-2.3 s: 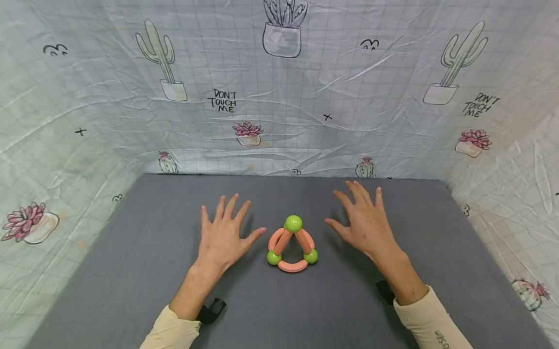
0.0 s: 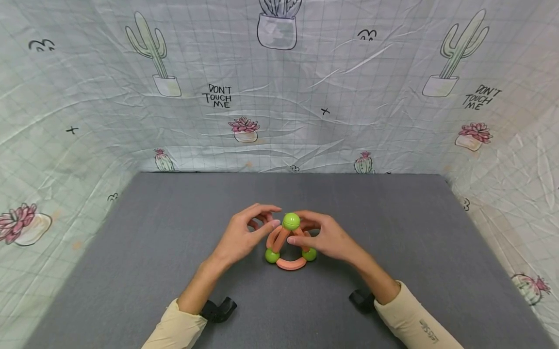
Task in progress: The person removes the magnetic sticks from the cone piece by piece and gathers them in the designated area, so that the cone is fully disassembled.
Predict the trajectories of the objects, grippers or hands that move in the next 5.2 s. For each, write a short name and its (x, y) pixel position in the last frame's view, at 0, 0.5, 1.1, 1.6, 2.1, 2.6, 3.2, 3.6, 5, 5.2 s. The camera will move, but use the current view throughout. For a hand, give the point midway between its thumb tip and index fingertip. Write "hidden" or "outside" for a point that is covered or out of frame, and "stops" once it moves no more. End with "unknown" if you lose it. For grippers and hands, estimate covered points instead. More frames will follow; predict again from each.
green magnetic ball: (292, 221) (292, 221) (292, 221) (292, 221) (292, 221) (291, 221) (282, 220) (269, 212) (240, 206) (239, 206)
left hand: (278, 218) (286, 222) (292, 222) (294, 224) (294, 225) (293, 225) (284, 221) (272, 213) (240, 206) (238, 206)

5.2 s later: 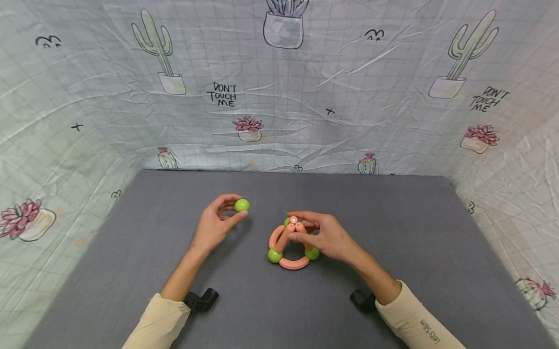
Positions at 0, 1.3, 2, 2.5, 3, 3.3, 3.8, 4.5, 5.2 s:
green magnetic ball: (242, 206) (224, 203) (222, 203) stops
left hand: (242, 206) (221, 204) (219, 204) (220, 206) (218, 206) (218, 204) (232, 205) (271, 228) (284, 233)

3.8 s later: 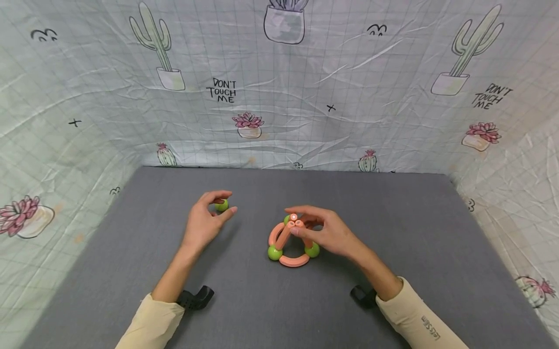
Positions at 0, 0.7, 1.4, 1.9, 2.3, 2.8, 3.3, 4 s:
straight pink magnetic stick: (284, 237) (284, 237) (285, 234) (280, 235) (273, 237) (264, 237) (253, 241) (251, 248)
left hand: (231, 203) (271, 226) (284, 230) (281, 230) (275, 232) (263, 237) (252, 244) (251, 251)
right hand: (287, 222) (289, 220) (290, 220) (291, 220) (290, 220) (291, 216) (293, 212) (292, 211)

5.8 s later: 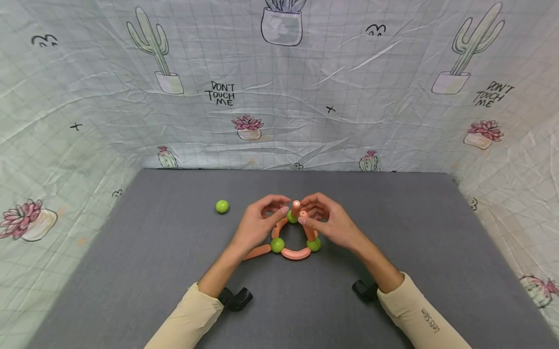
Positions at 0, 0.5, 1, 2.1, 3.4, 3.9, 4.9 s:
straight pink magnetic stick: (307, 228) (310, 226) (310, 226) (315, 227) (325, 225) (332, 231) (336, 240)
straight pink magnetic stick: (295, 208) (296, 208) (295, 212) (296, 235) (292, 229) stops
left hand: (287, 206) (294, 205) (295, 210) (296, 242) (291, 237) stops
right hand: (298, 213) (300, 213) (302, 217) (313, 219) (326, 222) (337, 232) (344, 244)

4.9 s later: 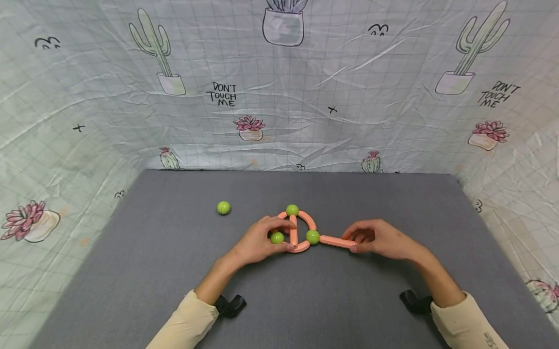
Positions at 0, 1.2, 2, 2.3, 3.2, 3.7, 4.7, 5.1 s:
straight pink magnetic stick: (293, 231) (294, 231) (294, 231) (294, 231) (294, 230) (293, 228) (276, 205) (275, 204)
left hand: (292, 239) (293, 239) (296, 242) (296, 242) (297, 240) (297, 234) (272, 201) (270, 201)
right hand: (346, 246) (327, 226) (305, 216) (301, 215) (291, 212) stops

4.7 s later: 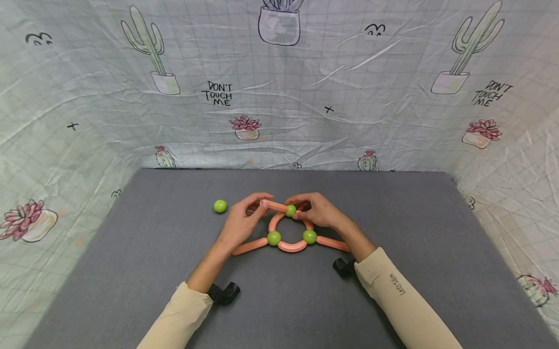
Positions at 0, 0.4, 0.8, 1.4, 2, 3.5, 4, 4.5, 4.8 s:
straight pink magnetic stick: (273, 206) (272, 204) (271, 205) (271, 207) (269, 207) (243, 217) (234, 220) (224, 227) (220, 228)
left hand: (269, 201) (267, 201) (270, 206) (272, 210) (269, 208) (243, 218) (232, 221) (222, 228) (217, 228)

